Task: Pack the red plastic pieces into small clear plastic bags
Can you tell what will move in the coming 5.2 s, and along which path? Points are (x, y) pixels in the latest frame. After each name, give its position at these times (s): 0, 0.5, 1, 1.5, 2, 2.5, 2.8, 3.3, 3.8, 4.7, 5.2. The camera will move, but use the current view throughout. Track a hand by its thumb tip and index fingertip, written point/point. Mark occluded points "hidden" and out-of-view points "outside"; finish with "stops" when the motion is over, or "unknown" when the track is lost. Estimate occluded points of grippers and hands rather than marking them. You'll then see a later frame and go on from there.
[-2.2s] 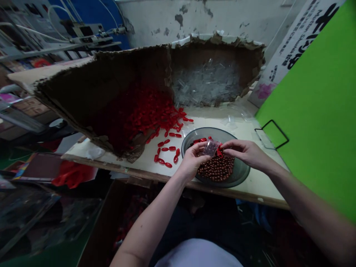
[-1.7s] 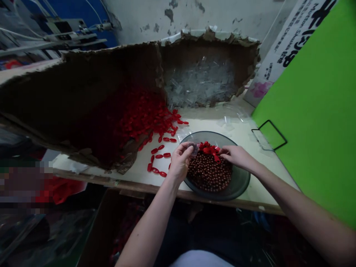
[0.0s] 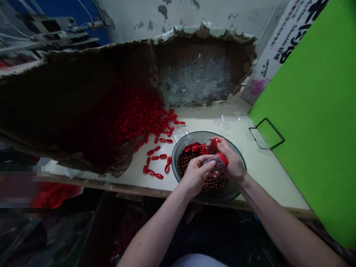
small clear plastic container: (213, 162) (205, 170) (203, 174) (209, 181) (149, 187) hidden hidden hidden hidden hidden hidden
red plastic cap: (223, 159) (210, 161) (211, 166) (214, 177) (152, 180) hidden hidden hidden hidden hidden hidden
red plastic cap: (216, 142) (207, 143) hidden hidden hidden hidden hidden hidden hidden hidden hidden
small clear plastic container: hidden hidden hidden hidden hidden (250, 145) (224, 153) (210, 160) (197, 167) (206, 162) (205, 161)
left hand: (218, 163)/(217, 158) (210, 165)/(209, 163) (211, 170)/(208, 165) (209, 166)/(208, 176) (155, 182)/(152, 183) unknown
right hand: (219, 143)/(212, 141) (207, 149)/(204, 144) (196, 152)/(189, 151) (204, 155)/(189, 157) (244, 136)/(242, 134) (239, 148)/(245, 139) (224, 155)/(221, 149) (203, 167)/(200, 170) (197, 175)/(195, 167) (211, 171)/(204, 150) (209, 171)/(201, 150)

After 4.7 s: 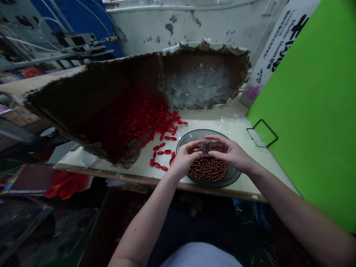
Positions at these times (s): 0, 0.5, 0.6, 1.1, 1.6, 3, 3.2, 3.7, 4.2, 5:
small clear plastic container: (206, 148) (206, 146) (204, 149) (195, 146) (199, 145) (204, 154) (204, 153) (204, 154) (207, 159) (211, 163)
red plastic cap: hidden hidden hidden (205, 147) (215, 136) (208, 148) (207, 149) (211, 153) (213, 154) (216, 161)
left hand: (205, 154)/(206, 142) (207, 149)/(207, 144) (204, 147)/(204, 145) (189, 137)/(196, 141) (201, 146)/(202, 144) (210, 154)/(213, 152) (210, 154)/(214, 151) (207, 152)/(207, 154) (211, 151)/(209, 154) (212, 148)/(208, 161)
right hand: (210, 154)/(205, 139) (209, 154)/(202, 138) (210, 152)/(204, 137) (205, 151)/(202, 145) (217, 144)/(214, 132) (211, 152)/(208, 147) (211, 153)/(208, 147) (211, 151)/(208, 149) (212, 140)/(207, 143) (211, 137)/(200, 139)

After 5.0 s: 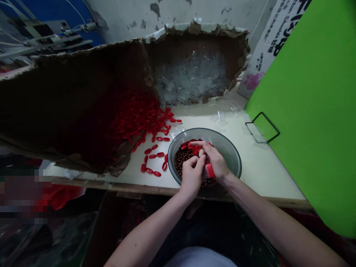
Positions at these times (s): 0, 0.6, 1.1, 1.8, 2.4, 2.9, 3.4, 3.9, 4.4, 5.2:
small clear plastic container: (205, 173) (166, 173) hidden hidden hidden hidden hidden hidden hidden hidden
red plastic cap: (210, 171) (171, 170) hidden hidden hidden hidden hidden hidden hidden hidden
small clear plastic container: hidden hidden hidden (230, 141) (208, 152) (209, 163) (202, 162) (194, 161) (202, 154) (201, 154)
left hand: (206, 155)/(201, 169) (170, 165)/(170, 170) unknown
right hand: (204, 142)/(192, 144) (248, 128)/(238, 128) (253, 142)/(256, 137) (232, 139)/(231, 133) (209, 156)/(205, 153) (210, 167)/(204, 162) (201, 170)/(199, 171) (195, 169)/(192, 162) (203, 162)/(204, 152) (208, 158)/(203, 144)

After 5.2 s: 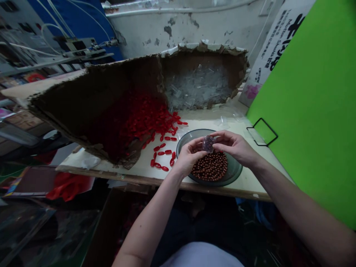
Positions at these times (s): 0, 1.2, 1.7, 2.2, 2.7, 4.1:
small clear plastic container: (208, 144) (202, 142) (200, 146) (190, 144) (193, 143) (202, 148)
left hand: (210, 154)/(208, 139) (206, 152)/(204, 137) (201, 154)/(203, 140) (191, 144)/(191, 140) (197, 150)/(195, 137) (207, 149)/(206, 147)
right hand: (214, 147)/(210, 137) (213, 150)/(209, 148) (209, 148)/(206, 143) (213, 154)/(211, 152) (201, 151)/(202, 146) (210, 145)/(205, 140)

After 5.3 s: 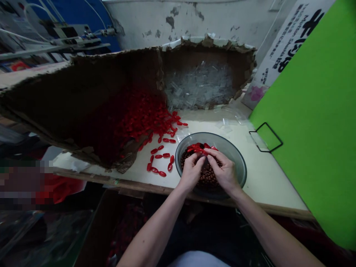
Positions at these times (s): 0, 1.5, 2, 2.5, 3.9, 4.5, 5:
small clear plastic container: (202, 159) (172, 166) hidden hidden hidden hidden hidden
red plastic cap: (204, 152) (176, 161) hidden hidden hidden hidden hidden
left hand: (206, 157)/(208, 153) (178, 162)/(176, 165) unknown
right hand: (210, 157)/(205, 151) (215, 145)/(211, 146) (236, 130)/(234, 130) (227, 114)/(230, 111) (200, 107)/(201, 103) (230, 142)/(226, 141) (232, 144)/(231, 143)

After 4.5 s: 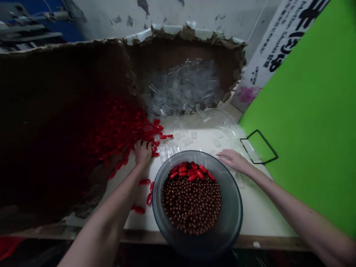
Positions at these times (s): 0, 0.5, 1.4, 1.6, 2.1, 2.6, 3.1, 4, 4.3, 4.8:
small clear plastic container: hidden hidden (252, 170) (231, 196) (201, 209) (191, 205) (183, 201) (194, 214) (193, 219) (184, 211)
left hand: (150, 145)/(151, 144) (135, 147)/(138, 143) (137, 153)/(138, 152) (164, 177)/(163, 167) (201, 219)/(204, 206) (175, 189)/(176, 178) (168, 188)/(173, 180) (194, 230)/(197, 204) (191, 234)/(197, 210) (184, 230)/(185, 203)
right hand: (220, 159)/(216, 156) (222, 162)/(221, 159) (244, 173)/(245, 166) (235, 197)/(235, 171) (200, 225)/(197, 206) (205, 192)/(204, 196) (181, 213)/(180, 205) (206, 221)/(196, 203) (206, 228)/(202, 215) (202, 211)/(196, 207)

